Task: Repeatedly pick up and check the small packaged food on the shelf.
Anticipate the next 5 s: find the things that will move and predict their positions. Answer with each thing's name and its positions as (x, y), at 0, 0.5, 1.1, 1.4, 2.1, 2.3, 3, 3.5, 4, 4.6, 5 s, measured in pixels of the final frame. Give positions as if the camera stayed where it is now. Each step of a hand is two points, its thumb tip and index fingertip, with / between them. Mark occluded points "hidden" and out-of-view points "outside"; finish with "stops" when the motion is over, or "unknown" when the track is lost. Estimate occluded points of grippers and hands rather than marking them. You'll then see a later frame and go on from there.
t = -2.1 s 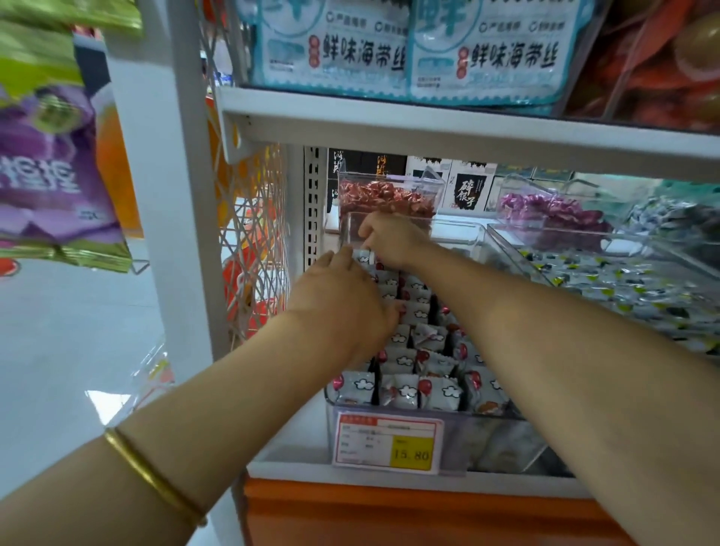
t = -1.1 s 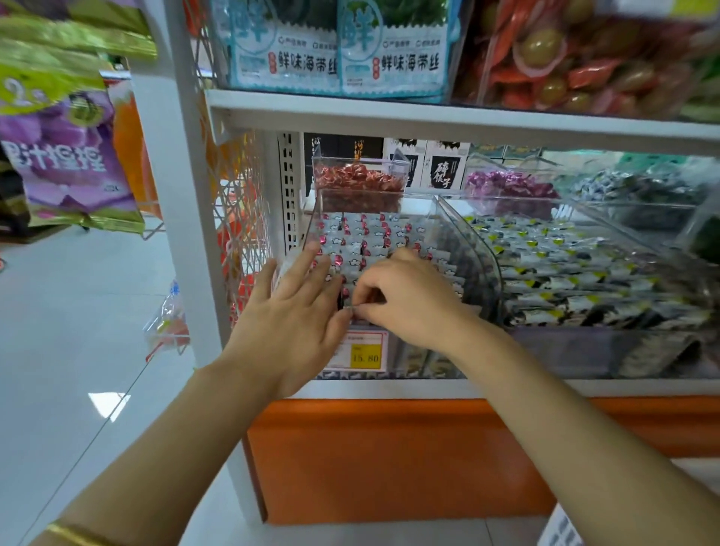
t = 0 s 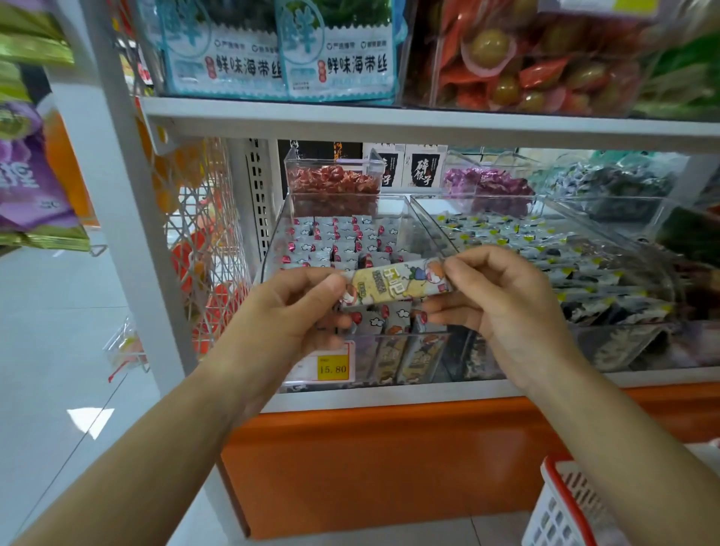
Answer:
small white and yellow cartoon snack packet: (393, 283) (382, 285) (395, 281) (377, 283) (378, 285) (381, 287) (378, 297) (383, 319) (379, 322) (357, 284) (322, 306)
left hand: (343, 281)/(359, 284) (319, 273)/(338, 292) (332, 274)/(346, 281) (320, 264)/(328, 279) (315, 285)/(327, 272) (322, 292)/(334, 274) (343, 304)/(350, 258) (364, 314)/(369, 286) (353, 297)/(361, 282) (302, 319)/(302, 274) (306, 337)/(299, 274)
right hand: (450, 265)/(442, 270) (438, 273)/(420, 283) (435, 270)/(414, 282) (435, 269)/(407, 275) (438, 279)/(420, 293) (440, 280)/(429, 288) (412, 289)/(409, 268) (404, 286)/(402, 295) (395, 291)/(403, 307) (384, 261)/(390, 245) (297, 311)/(313, 289)

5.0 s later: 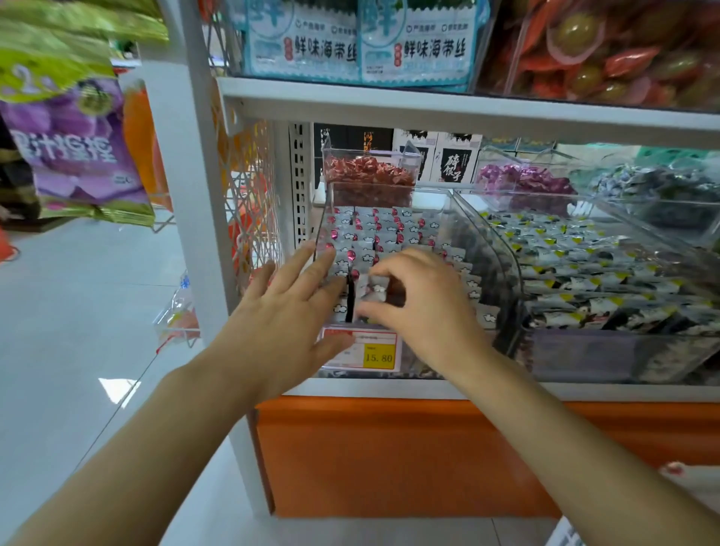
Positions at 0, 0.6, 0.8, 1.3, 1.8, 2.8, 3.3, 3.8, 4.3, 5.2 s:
small white and yellow cartoon snack packet: (371, 295) (366, 312) stops
small white and yellow cartoon snack packet: hidden (366, 291) (369, 279) (428, 256) (433, 269) (431, 261) (441, 266) (427, 264) (429, 283) (434, 295)
left hand: (358, 324)/(348, 261) (361, 327)/(349, 248) (367, 312)/(353, 243) (376, 259)/(383, 251) (368, 262)/(360, 270) (374, 253)/(378, 249) (380, 276)/(383, 246) (365, 257)/(377, 242) (375, 281)/(392, 251) (395, 279)/(404, 265)
right hand: (349, 298)/(362, 277) (353, 283)/(357, 278) (366, 249)/(370, 255) (480, 246)/(468, 249) (479, 251)/(499, 282) (471, 262)/(458, 263) (483, 260)/(473, 268) (476, 268)/(461, 244) (468, 261)/(437, 258) (437, 272)/(438, 285)

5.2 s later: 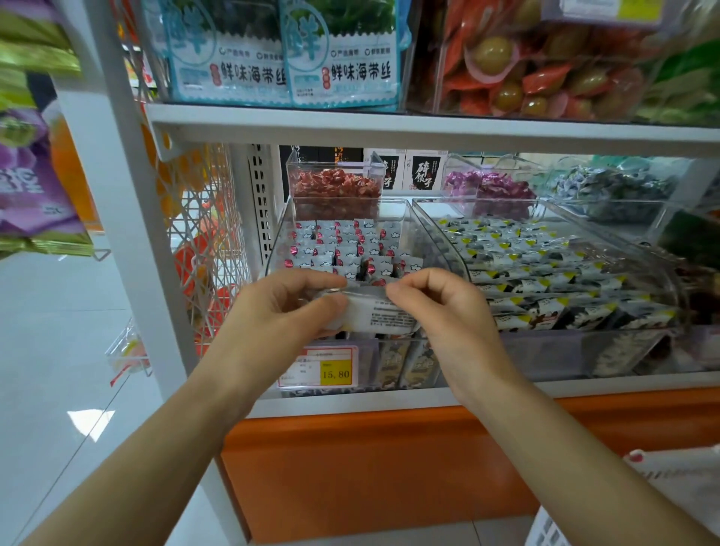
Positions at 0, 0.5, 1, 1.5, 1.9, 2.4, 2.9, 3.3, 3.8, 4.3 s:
small white and yellow cartoon snack packet: (371, 312) (358, 277) (366, 272) (333, 281) (321, 307) stops
small white and yellow cartoon snack packet: hidden hidden hidden hidden (322, 276) (337, 253) (355, 286) (360, 275) (364, 284) (371, 306)
left hand: (341, 296)/(350, 281) (303, 260)/(317, 248) (322, 316)/(318, 310) (303, 323)/(303, 315) (280, 298)/(289, 284) (278, 274)/(285, 248) (301, 268)/(305, 282) (300, 277)/(312, 262) (330, 296)/(335, 272) (342, 326)/(354, 281)
right hand: (384, 285)/(385, 298) (385, 280)/(386, 251) (374, 244)/(384, 236) (308, 282)/(322, 262) (332, 264)/(320, 266) (372, 212)/(373, 218) (409, 289)/(400, 284) (419, 288)/(410, 274) (408, 278)/(412, 285) (400, 281)/(404, 288)

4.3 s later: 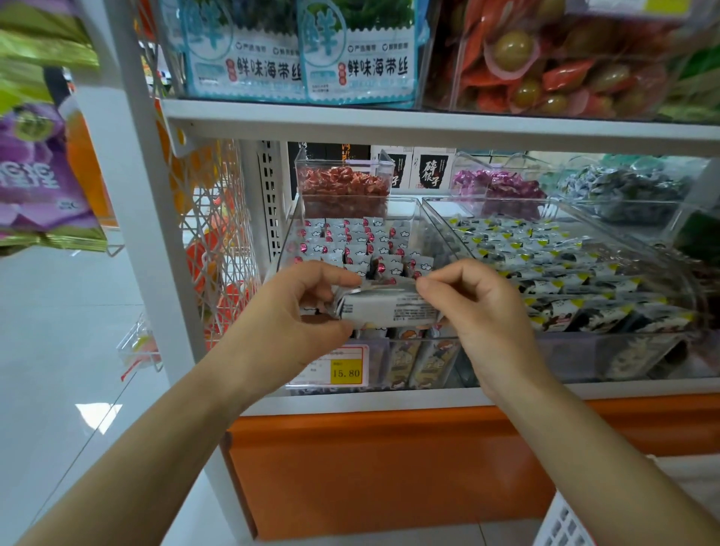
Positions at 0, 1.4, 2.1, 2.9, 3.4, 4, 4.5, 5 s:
small white and yellow cartoon snack packet: (385, 305) (413, 264) (359, 264) (324, 290) (324, 290) hidden hidden hidden
small white and yellow cartoon snack packet: hidden hidden hidden (330, 255) (359, 230) (388, 279) (387, 276) (399, 283)
left hand: (354, 325)/(367, 280) (347, 292)/(348, 255) (339, 315)/(342, 296) (312, 298)/(305, 268) (293, 266)/(300, 230) (335, 276)/(335, 279) (329, 276)/(334, 273) (341, 277)/(353, 265)
right hand: (413, 280)/(417, 288) (425, 255)/(447, 235) (350, 252)/(367, 228) (335, 245)/(322, 248) (388, 193)/(390, 197) (436, 277)/(428, 279) (445, 261)/(456, 288) (453, 266)/(470, 296)

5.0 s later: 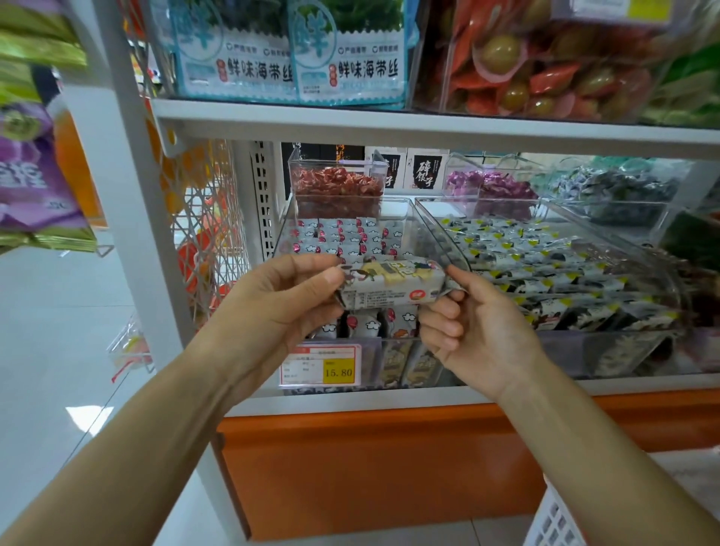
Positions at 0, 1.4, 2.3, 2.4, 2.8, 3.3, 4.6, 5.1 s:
small white and yellow cartoon snack packet: (390, 283) (380, 278) (374, 299) (377, 303) (361, 297) (385, 247) (313, 272) (313, 272)
left hand: (332, 277)/(345, 265) (325, 283)/(335, 258) (346, 292)/(348, 268) (353, 299)/(353, 268) (330, 275)/(342, 289) (344, 285)/(338, 261) (286, 272)/(287, 241) (292, 273)/(291, 245)
right hand: (444, 266)/(460, 296) (437, 269)/(421, 264) (403, 287)/(394, 281) (404, 282)/(400, 288) (388, 289)/(383, 274) (398, 241)/(407, 213) (323, 218)/(324, 227) (326, 231)/(329, 241)

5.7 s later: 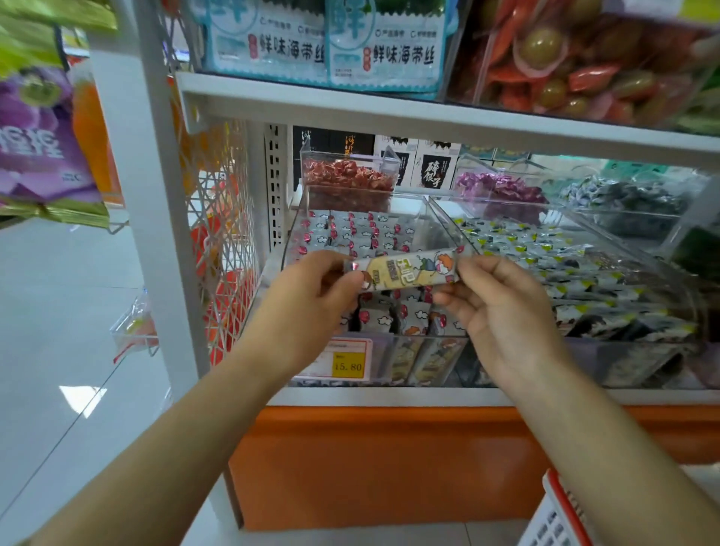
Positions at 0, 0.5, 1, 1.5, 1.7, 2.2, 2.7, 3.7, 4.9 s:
small white and yellow cartoon snack packet: (405, 270) (401, 267) (411, 269) (409, 260) (409, 261) (398, 265) (406, 267) (395, 271) (345, 228)
left hand: (360, 268)/(362, 268) (335, 253)/(350, 278) (373, 262)/(366, 245) (357, 253)/(358, 250) (353, 251)/(355, 242) (334, 250)/(343, 251) (350, 269)/(368, 234) (341, 265)/(362, 268) (387, 279)/(351, 245)
right hand: (459, 262)/(456, 268) (458, 265)/(462, 266) (469, 257)/(457, 256) (465, 256)/(467, 276) (465, 256)/(468, 279) (456, 267)/(453, 261) (459, 264)/(448, 240) (446, 261)/(431, 252) (335, 225)/(339, 207)

